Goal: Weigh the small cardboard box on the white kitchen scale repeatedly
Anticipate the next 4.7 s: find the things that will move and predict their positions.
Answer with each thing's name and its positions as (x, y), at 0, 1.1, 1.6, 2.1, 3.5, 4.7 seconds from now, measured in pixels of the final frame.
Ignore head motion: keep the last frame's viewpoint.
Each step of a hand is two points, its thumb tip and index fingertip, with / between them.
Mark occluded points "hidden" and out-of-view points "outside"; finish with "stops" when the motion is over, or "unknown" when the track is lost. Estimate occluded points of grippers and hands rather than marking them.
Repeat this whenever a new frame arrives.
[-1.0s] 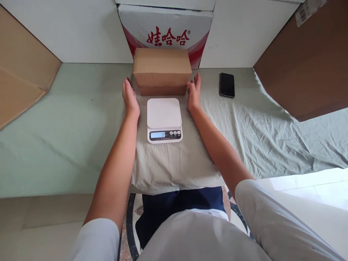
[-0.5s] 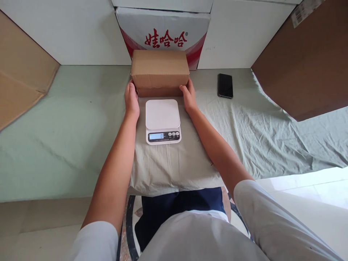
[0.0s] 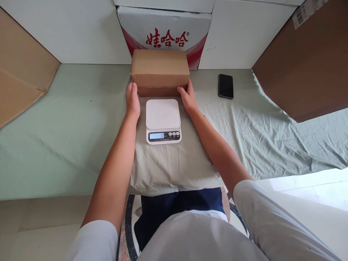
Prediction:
small brown cardboard box: (160, 72) (162, 86) (162, 96) (161, 99) stops
left hand: (133, 78)/(138, 82) (117, 115)/(125, 106) (118, 121)/(125, 118) (117, 118)/(124, 117) (112, 118)/(115, 115) (105, 116)/(114, 113)
right hand: (175, 86)/(180, 76) (186, 120)/(198, 86) (184, 127)/(196, 97) (182, 129)/(195, 98) (188, 127)/(204, 98) (197, 117)/(201, 104)

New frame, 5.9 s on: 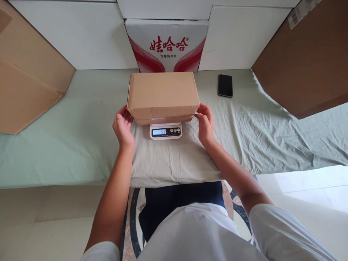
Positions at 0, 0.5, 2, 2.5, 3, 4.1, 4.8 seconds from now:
small brown cardboard box: (163, 98) (163, 98) (162, 75) (163, 76) (163, 76) (163, 76) (164, 97)
right hand: (197, 114)/(197, 105) (195, 115)/(196, 103) (174, 86)/(182, 71) (176, 86)/(184, 70) (176, 89)/(183, 77) (186, 104)/(192, 82) (186, 121)/(190, 102)

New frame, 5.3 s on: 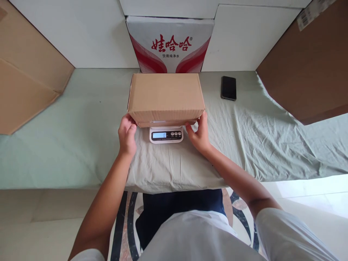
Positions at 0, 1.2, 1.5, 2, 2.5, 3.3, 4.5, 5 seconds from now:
small brown cardboard box: (166, 100) (167, 99) (167, 99) (167, 99) (167, 99) (167, 99) (167, 99) (172, 84)
left hand: (135, 123)/(136, 113) (116, 122)/(117, 110) (117, 121)/(117, 111) (117, 121)/(118, 111) (118, 120)/(119, 111) (122, 123)/(124, 111) (143, 124)/(139, 113) (141, 117)/(134, 104)
right hand: (187, 123)/(194, 106) (202, 119)/(207, 113) (201, 119)/(206, 115) (200, 120)/(205, 116) (201, 120)/(205, 117) (201, 120)/(205, 117) (196, 119)/(192, 107) (197, 113)/(206, 93)

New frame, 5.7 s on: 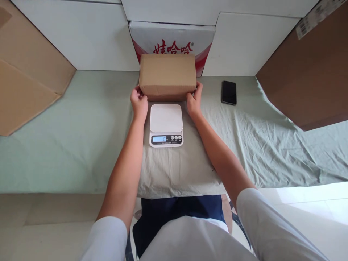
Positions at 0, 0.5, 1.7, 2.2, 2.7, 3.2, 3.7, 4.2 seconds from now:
small brown cardboard box: (167, 78) (167, 81) (167, 81) (165, 81) (166, 75) (166, 102) stops
left hand: (148, 93)/(143, 87) (147, 95)/(143, 89) (148, 93)/(144, 88) (148, 95)/(144, 96) unknown
right hand: (184, 92)/(191, 84) (186, 97)/(190, 88) (187, 93)/(190, 88) (183, 90)/(185, 81) (189, 103)/(200, 76) (189, 123)/(194, 104) stops

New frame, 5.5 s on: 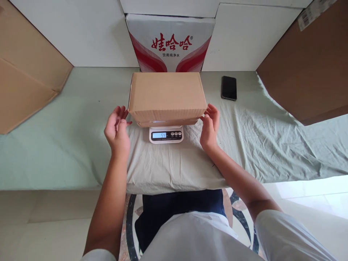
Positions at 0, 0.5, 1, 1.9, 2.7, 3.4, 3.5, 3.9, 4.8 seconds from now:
small brown cardboard box: (167, 99) (167, 99) (167, 99) (167, 99) (167, 99) (167, 99) (167, 99) (167, 99) (169, 82)
left hand: (125, 118)/(118, 108) (124, 115)/(122, 111) (122, 119)/(121, 110) (122, 118)/(121, 110) (123, 116)/(122, 111) (128, 116)/(123, 109) (130, 116)/(123, 109) (139, 121)/(134, 109) (139, 111)/(136, 106)
right hand: (204, 116)/(206, 105) (201, 116)/(203, 113) (202, 116)/(202, 114) (202, 116)/(202, 115) (202, 115)/(202, 116) (203, 115)/(202, 116) (203, 115)/(203, 115) (202, 115)/(198, 108) (196, 115)/(201, 90)

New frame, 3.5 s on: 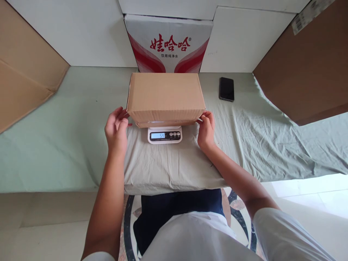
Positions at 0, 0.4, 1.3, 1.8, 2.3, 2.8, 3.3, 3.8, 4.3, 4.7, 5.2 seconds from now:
small brown cardboard box: (166, 99) (166, 99) (168, 83) (162, 73) (165, 78) (165, 78) (164, 79) (164, 78) (158, 65) (167, 91) (166, 99)
left hand: (128, 116)/(122, 109) (138, 121)/(133, 109) (139, 111)/(135, 106) (123, 73)/(139, 76) (130, 79)/(142, 81) (127, 78)/(140, 80) (127, 78)/(141, 80) (134, 79)/(143, 84) (122, 74)/(132, 74) (140, 115)/(130, 104) (141, 120)/(131, 112)
right hand: (202, 115)/(201, 116) (201, 116)/(197, 109) (195, 116)/(200, 90) (176, 87)/(186, 71) (178, 90)/(185, 79) (182, 91)/(194, 77) (182, 91)/(189, 78) (177, 93)/(183, 81) (177, 83)/(183, 64) (189, 113)/(195, 90) (188, 119)/(192, 100)

